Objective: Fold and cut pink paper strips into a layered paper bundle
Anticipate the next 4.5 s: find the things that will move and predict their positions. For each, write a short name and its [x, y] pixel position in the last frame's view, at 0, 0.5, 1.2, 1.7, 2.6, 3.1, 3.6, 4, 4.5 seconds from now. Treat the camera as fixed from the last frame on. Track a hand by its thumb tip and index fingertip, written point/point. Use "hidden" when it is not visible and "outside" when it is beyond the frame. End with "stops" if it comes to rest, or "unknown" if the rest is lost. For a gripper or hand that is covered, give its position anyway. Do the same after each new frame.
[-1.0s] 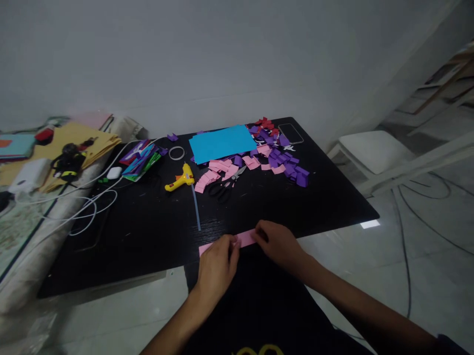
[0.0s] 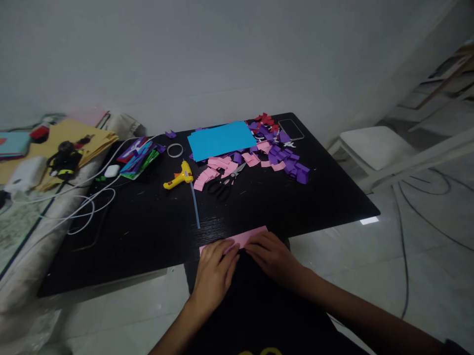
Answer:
pink paper strip: [236, 242] [233, 243] [232, 242] [231, 242] [226, 241] [229, 226] [227, 203] [222, 207] [220, 209]
left hand: [233, 255]/[239, 245] [225, 256]/[237, 248] [226, 256]/[237, 249] [228, 255]/[235, 249] [210, 246]/[211, 238] [227, 212]/[224, 221] [231, 186]/[228, 193] [218, 176]/[219, 189] [222, 176]/[220, 191]
right hand: [251, 248]/[245, 252] [251, 248]/[245, 251] [250, 248]/[245, 250] [249, 248]/[245, 249] [254, 242]/[251, 245] [237, 232]/[238, 230] [226, 177]/[229, 181] [223, 180]/[225, 184] [223, 182]/[226, 185]

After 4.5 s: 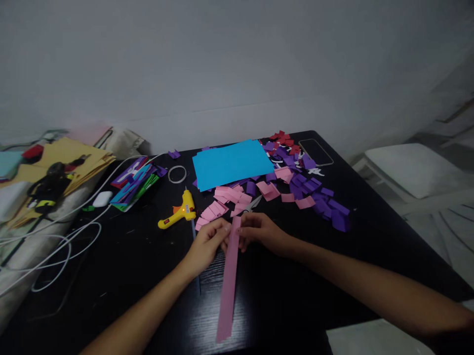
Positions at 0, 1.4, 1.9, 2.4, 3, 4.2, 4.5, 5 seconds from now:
pink paper strip: [230, 276] [236, 254] [229, 256] [219, 254] [220, 254] [220, 258] stops
right hand: [235, 232]/[239, 231] [237, 230]/[244, 232] [238, 226]/[241, 231] [242, 221]/[239, 232] [241, 213]/[243, 229] [239, 220]/[244, 231] [239, 222]/[244, 231] [240, 231]/[239, 226]

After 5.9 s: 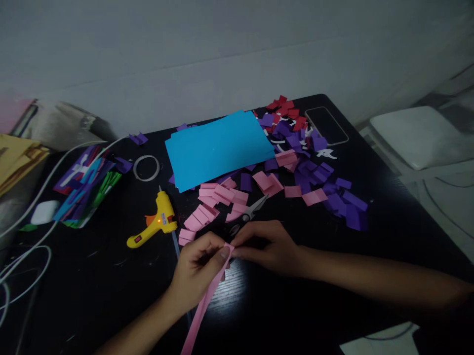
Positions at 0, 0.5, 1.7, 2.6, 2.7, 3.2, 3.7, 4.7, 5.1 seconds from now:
right hand: [233, 255]/[232, 248] [234, 256]/[233, 251] [233, 256]/[231, 250] [233, 255]/[232, 251] [234, 255]/[233, 251] [234, 254]/[233, 249] [233, 254]/[238, 256] [235, 246]/[243, 248] [233, 250]/[235, 247]

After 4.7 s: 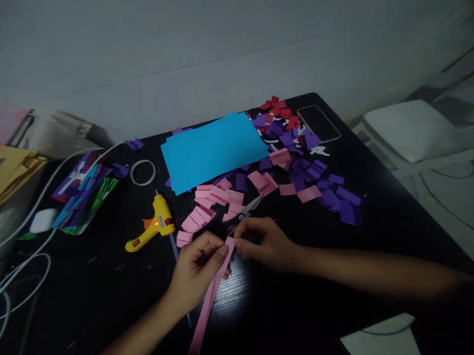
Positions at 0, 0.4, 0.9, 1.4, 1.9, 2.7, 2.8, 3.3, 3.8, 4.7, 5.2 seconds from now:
pink paper strip: [208, 300] [209, 303] [206, 305] [208, 305] [208, 306] [206, 306] [206, 306] [206, 309] [204, 302] [208, 290] [216, 277]
left hand: [228, 246]/[226, 258] [230, 249]/[228, 261] [230, 249]/[227, 261] [231, 251]/[228, 262] stops
right hand: [231, 246]/[239, 247] [228, 249]/[231, 247] [228, 249]/[232, 249] [229, 246]/[234, 251] [229, 250]/[235, 249] [229, 246]/[236, 251] [230, 241]/[237, 252] [229, 242]/[240, 255] [232, 233]/[243, 247] [231, 250]/[235, 244] [231, 247]/[236, 243]

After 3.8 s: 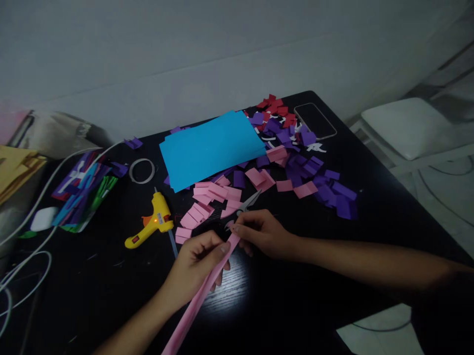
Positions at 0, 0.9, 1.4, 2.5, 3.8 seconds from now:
pink paper strip: [201, 294] [206, 282] [213, 271] [212, 266] [209, 273]
right hand: [229, 227]/[241, 241] [228, 244]/[232, 238] [228, 241]/[233, 237] [229, 235]/[233, 234] [228, 245]/[231, 242]

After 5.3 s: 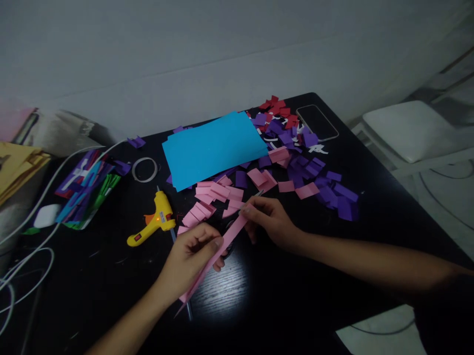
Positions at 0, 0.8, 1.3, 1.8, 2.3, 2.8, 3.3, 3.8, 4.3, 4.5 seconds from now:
pink paper strip: [221, 248] [235, 223] [250, 216] [251, 217] [255, 210] [258, 209] [255, 212] [257, 205] [261, 206] [262, 206]
right hand: [239, 213]/[245, 222] [238, 211]/[243, 221] [230, 236]/[231, 234] [229, 236]/[232, 233] [231, 230]/[234, 229] [229, 236]/[231, 232] [229, 238]/[230, 235] [230, 228]/[234, 229] [230, 234]/[232, 232] [230, 233]/[232, 232]

